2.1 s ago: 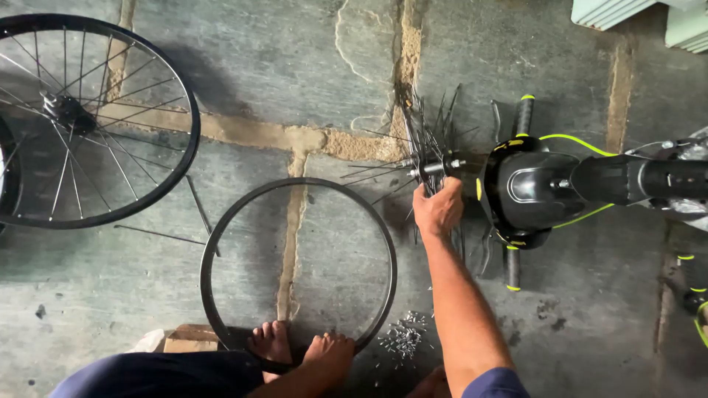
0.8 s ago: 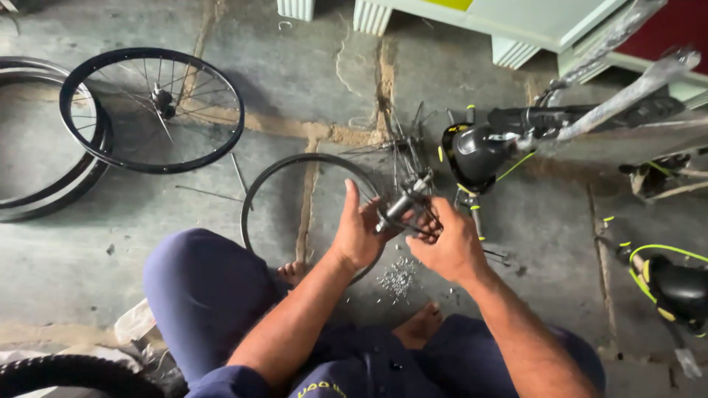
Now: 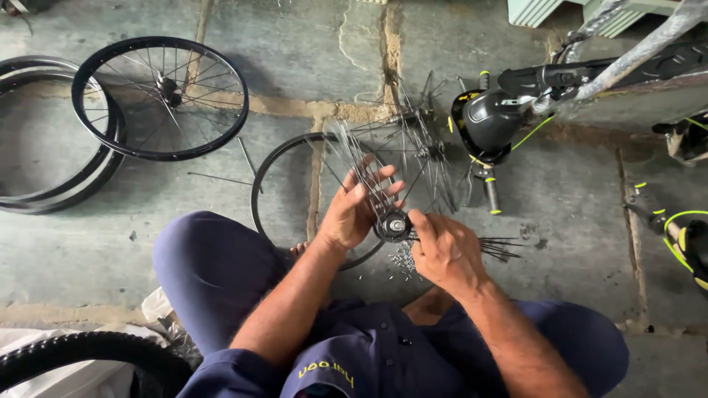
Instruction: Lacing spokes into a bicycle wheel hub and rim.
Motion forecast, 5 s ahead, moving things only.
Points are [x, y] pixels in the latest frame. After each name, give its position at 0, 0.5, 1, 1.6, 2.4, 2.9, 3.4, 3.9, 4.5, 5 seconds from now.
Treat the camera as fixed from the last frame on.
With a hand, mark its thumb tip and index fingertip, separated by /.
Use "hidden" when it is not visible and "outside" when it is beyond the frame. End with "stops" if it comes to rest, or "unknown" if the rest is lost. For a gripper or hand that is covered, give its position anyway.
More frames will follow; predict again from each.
black wheel hub with loose spokes: [395, 226] [407, 209] [432, 209] [430, 207] [397, 196] [391, 212] [375, 210] [377, 225] [379, 221] [371, 210]
left hand: [361, 186]/[370, 158] [332, 191]/[321, 193] [438, 229]/[435, 177] [440, 214]/[451, 183] [419, 149]/[395, 159] [420, 182]/[411, 178] [412, 170]/[394, 177] [429, 217]/[423, 187] [414, 192]/[399, 190] [383, 151]/[377, 169]
right hand: [422, 236]/[413, 210] [442, 216]/[437, 209] [454, 201]/[446, 182] [453, 184]/[454, 169] [379, 250]/[372, 233] [420, 192]/[418, 177] [406, 234]/[406, 224] [426, 198]/[426, 182] [396, 217]/[393, 207] [426, 209]/[410, 219]

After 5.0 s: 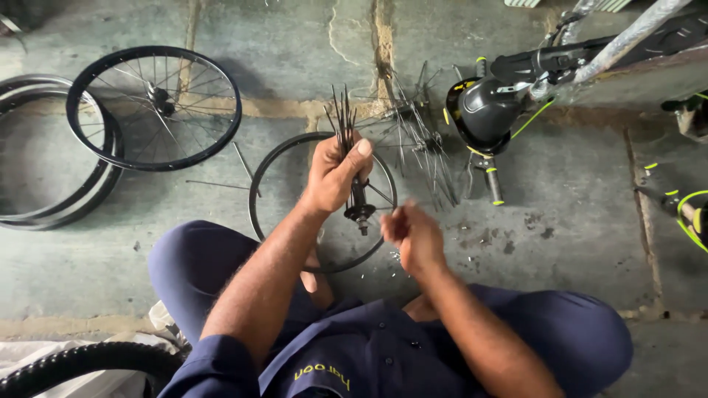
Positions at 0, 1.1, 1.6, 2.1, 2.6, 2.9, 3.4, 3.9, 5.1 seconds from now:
black wheel hub with loose spokes: [357, 202] [358, 208] [388, 219] [361, 205] [339, 219] [346, 234] [345, 218] [357, 217] [353, 220]
left hand: [365, 143]/[361, 162] [401, 151]/[393, 161] [417, 135]/[411, 147] [346, 114]/[351, 130] [308, 172]/[288, 169] [313, 188]/[287, 183] [320, 171]/[313, 178] [376, 246]/[355, 227] [364, 242]/[361, 241]
right hand: [417, 201]/[402, 211] [412, 175]/[411, 173] [412, 186]/[385, 169] [360, 253]/[351, 224] [367, 249]/[372, 244] [373, 266]/[383, 266] [364, 255]/[373, 257] [355, 281]/[363, 264] [362, 225]/[367, 222]

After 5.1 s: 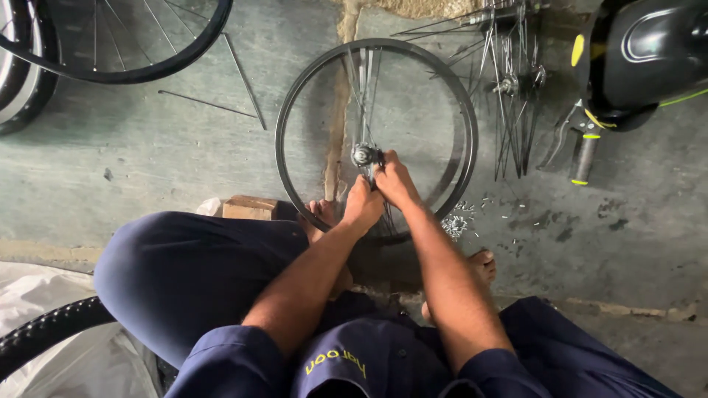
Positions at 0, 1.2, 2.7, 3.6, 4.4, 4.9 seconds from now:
black wheel hub with loose spokes: [366, 156] [377, 150] [394, 146] [368, 139] stops
left hand: [378, 190]/[374, 185] [371, 181]/[363, 173] [406, 180]/[382, 164] [391, 170]/[382, 175] [387, 167]/[369, 161] [384, 172]/[369, 162]
right hand: [377, 163]/[383, 158] [386, 171]/[396, 165] [384, 173]/[362, 163] [364, 142]/[364, 128] [388, 153]/[392, 136] [382, 152]/[380, 145]

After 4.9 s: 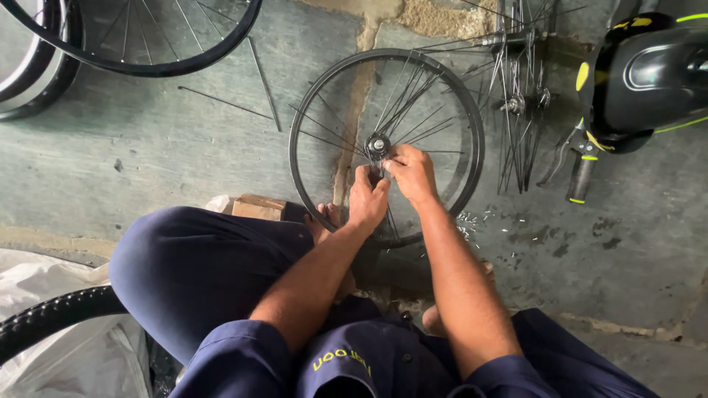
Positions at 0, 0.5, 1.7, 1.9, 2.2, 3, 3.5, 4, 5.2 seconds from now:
black wheel hub with loose spokes: [377, 147] [375, 146] [376, 149] [376, 147] [373, 148] [377, 137] [366, 134] [361, 133] [371, 129]
small black bicycle rim: [387, 148] [387, 148] [387, 148] [387, 148] [387, 148] [387, 148] [387, 148] [375, 137] [381, 134]
left hand: [386, 182]/[372, 171] [388, 186]/[367, 166] [372, 178]/[358, 160] [373, 176]/[366, 163] [374, 169]/[365, 167] [381, 175]/[373, 174] [381, 169]/[386, 179] [389, 180]/[381, 183] [405, 177]/[395, 178]
right hand: [385, 162]/[384, 155] [381, 162]/[387, 154] [378, 167]/[381, 164] [376, 170]/[378, 163] [383, 167]/[392, 147] [398, 189]/[388, 189] [402, 191]/[400, 187] [445, 169]/[452, 174] [503, 179]/[482, 202]

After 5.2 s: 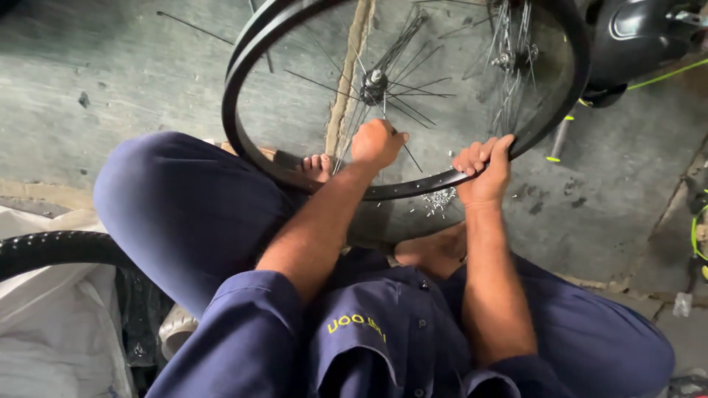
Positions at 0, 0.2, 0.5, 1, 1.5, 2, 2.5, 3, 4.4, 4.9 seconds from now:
small black bicycle rim: [405, 81] [386, 94] [380, 105] [390, 100] [432, 124] [440, 154] [437, 155] [403, 97] [403, 67] [396, 61]
left hand: [408, 137]/[396, 138] [408, 139]/[394, 140] [409, 140]/[393, 140] [406, 140]/[392, 140] [403, 143]/[390, 137] [397, 143]/[389, 142] [389, 142]/[387, 142] [402, 147]/[389, 145] [403, 150]/[391, 150] [402, 153]/[387, 149]
right hand: [513, 137]/[488, 161] [499, 132]/[483, 158] [488, 129]/[485, 148] [494, 117]/[487, 123] [539, 110]/[523, 137] [553, 120]/[558, 113] [552, 122]/[554, 119] [519, 91]/[515, 111] [515, 52]/[519, 54] [504, 42]/[504, 56]

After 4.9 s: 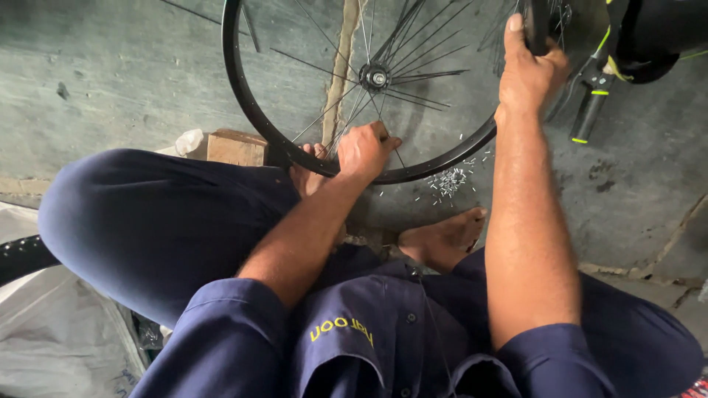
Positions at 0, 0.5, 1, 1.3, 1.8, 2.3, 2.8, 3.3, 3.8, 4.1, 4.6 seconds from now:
black wheel hub with loose spokes: [375, 77] [360, 96] [369, 83] [365, 85] [362, 89] [372, 97] [396, 100] stops
small black bicycle rim: [386, 46] [371, 52] [359, 51] [359, 55] [362, 56] [371, 70] [387, 74] stops
left hand: [400, 143]/[384, 138] [371, 177]/[392, 141] [383, 167]/[404, 132] [379, 170]/[400, 133] [374, 169]/[394, 131] [383, 172]/[403, 137] [412, 170]/[426, 141] [420, 171]/[431, 144] [419, 169]/[431, 141] [421, 169]/[433, 140] [418, 176]/[434, 141]
right hand: [515, 16]/[515, 30] [476, 7]/[493, 28] [445, 162]/[476, 146] [416, 208]/[421, 181] [421, 195]/[419, 190] [440, 197]/[437, 193] [466, 185]/[467, 177] [465, 181]/[466, 174] [462, 180]/[464, 174] [467, 172]/[459, 179] [467, 169]/[458, 180]

